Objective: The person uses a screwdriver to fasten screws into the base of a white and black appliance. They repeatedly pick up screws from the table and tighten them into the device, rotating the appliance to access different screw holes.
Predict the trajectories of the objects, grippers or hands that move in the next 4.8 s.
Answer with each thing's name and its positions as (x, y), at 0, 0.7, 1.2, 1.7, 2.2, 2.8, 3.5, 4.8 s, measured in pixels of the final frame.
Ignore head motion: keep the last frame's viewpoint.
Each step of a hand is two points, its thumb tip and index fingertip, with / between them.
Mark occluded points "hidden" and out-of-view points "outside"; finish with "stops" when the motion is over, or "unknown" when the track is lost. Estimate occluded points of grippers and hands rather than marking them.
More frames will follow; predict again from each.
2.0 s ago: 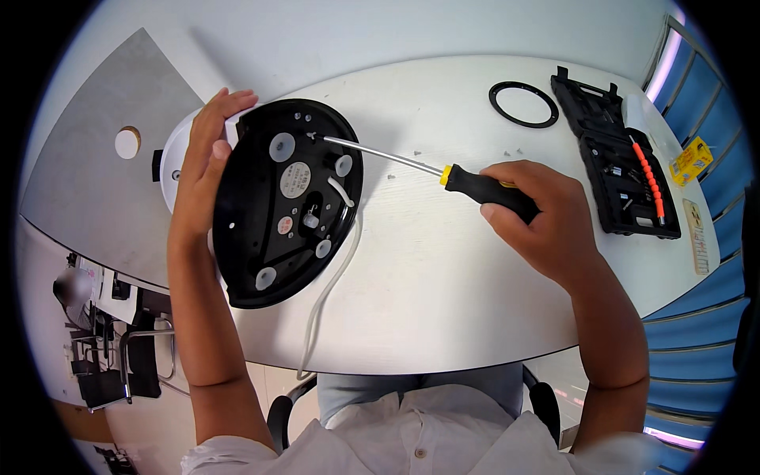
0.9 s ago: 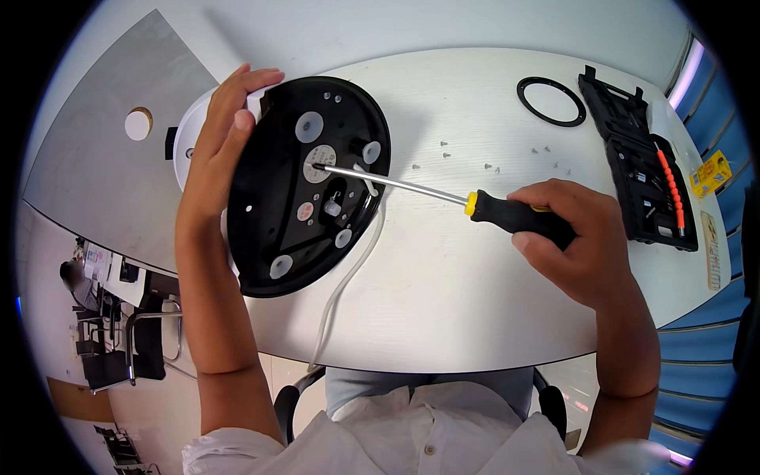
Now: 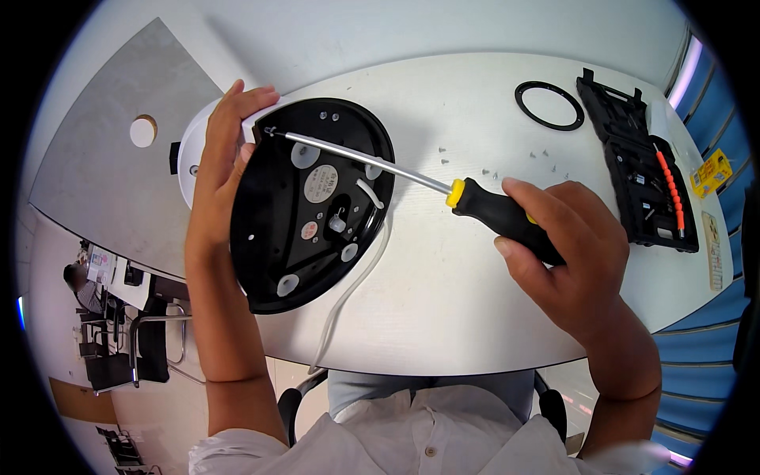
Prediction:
black and yellow screwdriver: (460, 195) (457, 200) (439, 206) (418, 222) (422, 226) (433, 215) (428, 213) (408, 182)
small silver screw: (268, 131) (271, 136) (268, 136) (240, 140) (232, 147) (238, 145) (239, 149) (234, 120)
left hand: (259, 141)/(274, 101) (257, 144)/(273, 98) (255, 143)/(272, 99) (259, 149)/(270, 103) (254, 154)/(264, 108) (253, 150)/(263, 106) (252, 151)/(262, 106) (250, 144)/(254, 103)
right hand: (505, 240)/(515, 189) (513, 244)/(513, 192) (512, 263)/(517, 211) (525, 346)/(568, 337) (513, 366)/(572, 318) (526, 357)/(565, 269) (542, 297)/(599, 276) (530, 293)/(568, 285)

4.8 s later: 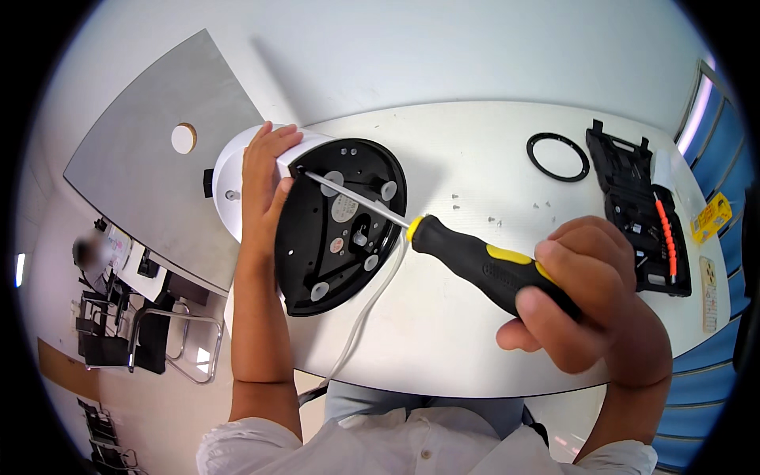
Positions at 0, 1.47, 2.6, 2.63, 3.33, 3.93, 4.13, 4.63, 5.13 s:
white and black appliance: (318, 215) (321, 208) (317, 195) stops
black and yellow screwdriver: (422, 233) (434, 192) (596, 126) (595, 124) (539, 217) (508, 247) (507, 248) (503, 254) (503, 228)
small silver screw: hidden hidden hidden hidden (406, 202) (352, 223) (353, 213) (352, 216) (354, 176)
left hand: (294, 177)/(298, 138) (304, 162)/(305, 132) (428, 210)/(429, 210) (427, 211)/(427, 212) (397, 186)/(411, 187) (359, 205)/(374, 199) (357, 206)/(372, 199) (358, 210)/(377, 200) (237, 248)/(267, 199)
right hand: (503, 320)/(525, 313) (525, 255)/(536, 200) (619, 180)/(601, 171) (619, 181)/(601, 171) (567, 267)/(552, 236) (528, 280)/(525, 266) (528, 281)/(524, 265) (525, 286)/(520, 266) (541, 271)/(541, 238)

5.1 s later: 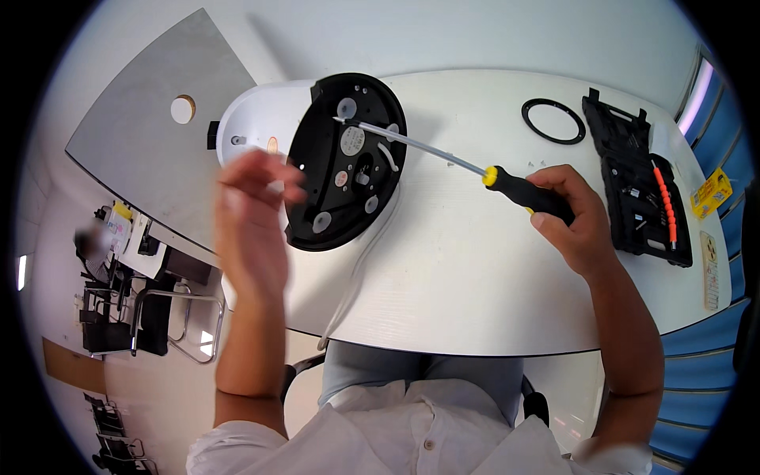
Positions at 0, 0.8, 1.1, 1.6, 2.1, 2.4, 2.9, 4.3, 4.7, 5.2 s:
white and black appliance: (321, 154) (312, 177) (303, 182) stops
black and yellow screwdriver: (493, 177) (459, 228) (456, 235) (435, 297) (380, 315) (373, 316) (362, 313) (357, 321) (354, 320) (367, 315)
small silver screw: hidden (260, 138) (232, 180) (240, 183) (235, 186) (235, 188) (235, 189) (234, 195) stops
small silver screw: (338, 119) (317, 197) (314, 205) (311, 223) (285, 233) (277, 235) (275, 235) (277, 235) (273, 236) (280, 232)
left hand: (227, 192)/(257, 148) (248, 154)/(255, 114) (244, 160)/(228, 137) (207, 151)/(234, 133) (211, 156)/(242, 124) (211, 157)/(243, 126) (211, 157)/(242, 126) (207, 162)/(239, 129) stops
right hand: (534, 220)/(532, 187) (511, 257)/(505, 215) (505, 267)/(500, 225) (468, 344)/(478, 306) (411, 363)/(416, 336) (408, 366)/(411, 339) (397, 367)/(396, 339) (387, 393)/(402, 373) (380, 394)/(408, 361) (392, 387)/(427, 351)

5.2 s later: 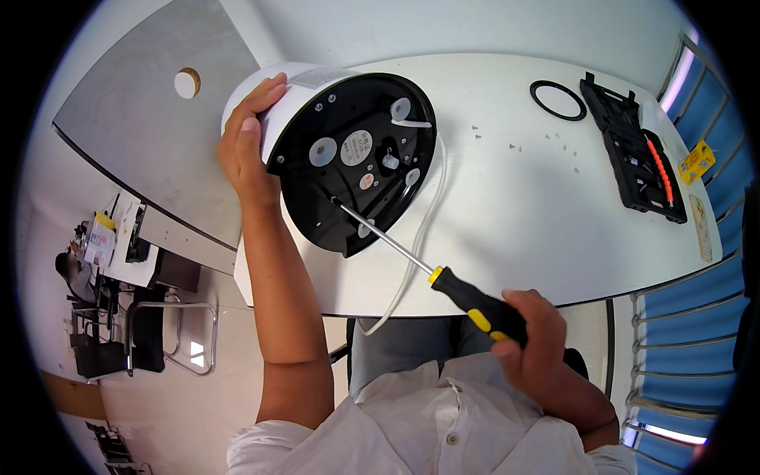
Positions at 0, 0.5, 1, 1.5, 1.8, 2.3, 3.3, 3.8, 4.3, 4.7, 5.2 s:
black and yellow screwdriver: (439, 278) (434, 284) (437, 276) (443, 276) (438, 285) (437, 285) (433, 284) (431, 290) (434, 288) (419, 304) (425, 298)
right hand: (475, 349)/(506, 305) (466, 364)/(498, 320) (484, 348)/(504, 305) (493, 347)/(519, 305) (474, 353)/(501, 325) (472, 350)/(498, 317) (474, 356)/(496, 326) (458, 353)/(483, 314) (472, 347)/(481, 316) (451, 374)/(443, 342) (453, 365)/(459, 323)

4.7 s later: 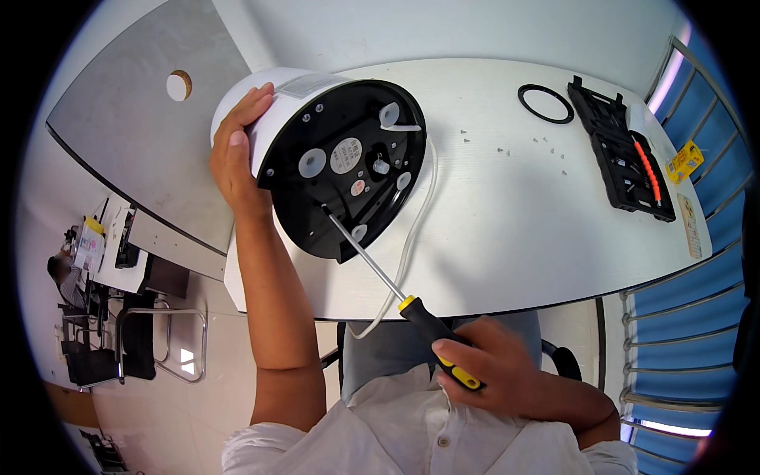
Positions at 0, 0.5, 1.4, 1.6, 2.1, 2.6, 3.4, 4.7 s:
white and black appliance: (328, 158) (328, 157) (328, 158) (327, 157) (327, 159) (321, 162) (324, 163) (361, 133)
black and yellow screwdriver: (410, 306) (416, 300) (424, 290) (421, 295) (416, 304) (415, 305) (577, 240) (613, 188)
small silver screw: (270, 172) (270, 169) (270, 172) (274, 176) (273, 181) (258, 194) (248, 188) (327, 83)
left hand: (237, 132)/(268, 99) (241, 129)/(270, 96) (236, 133)/(266, 99) (237, 134)/(267, 101) (236, 143)/(266, 104) (221, 158)/(252, 112) (226, 141)/(256, 108) (491, 147)/(494, 142)
right hand: (444, 376)/(436, 343) (446, 366)/(451, 324) (457, 350)/(466, 316) (450, 356)/(461, 328) (455, 354)/(432, 348) (467, 342)/(429, 345) (572, 303)/(574, 269) (605, 234)/(606, 215)

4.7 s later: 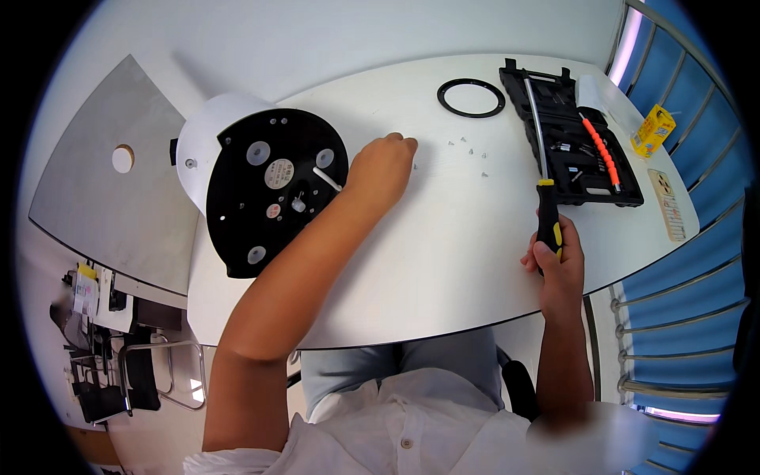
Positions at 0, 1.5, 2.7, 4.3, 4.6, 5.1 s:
white and black appliance: (261, 182) (261, 182) (261, 182) (227, 226) (244, 212) (248, 209)
black and yellow screwdriver: (545, 185) (424, 347) (413, 366) (340, 353) (340, 348) (328, 349)
small silver screw: hidden (275, 280) (281, 291) (259, 299) (260, 291) (253, 291)
left hand: (399, 163)/(403, 157) (276, 277)/(282, 274) (253, 306)/(274, 282) (158, 272)/(154, 207) (167, 229)/(178, 171) (174, 221)/(189, 160)
right hand: (536, 242)/(540, 217) (438, 391)/(442, 353) (424, 408)/(433, 371) (365, 393)/(365, 353) (363, 390)/(365, 350) (351, 390)/(353, 352)

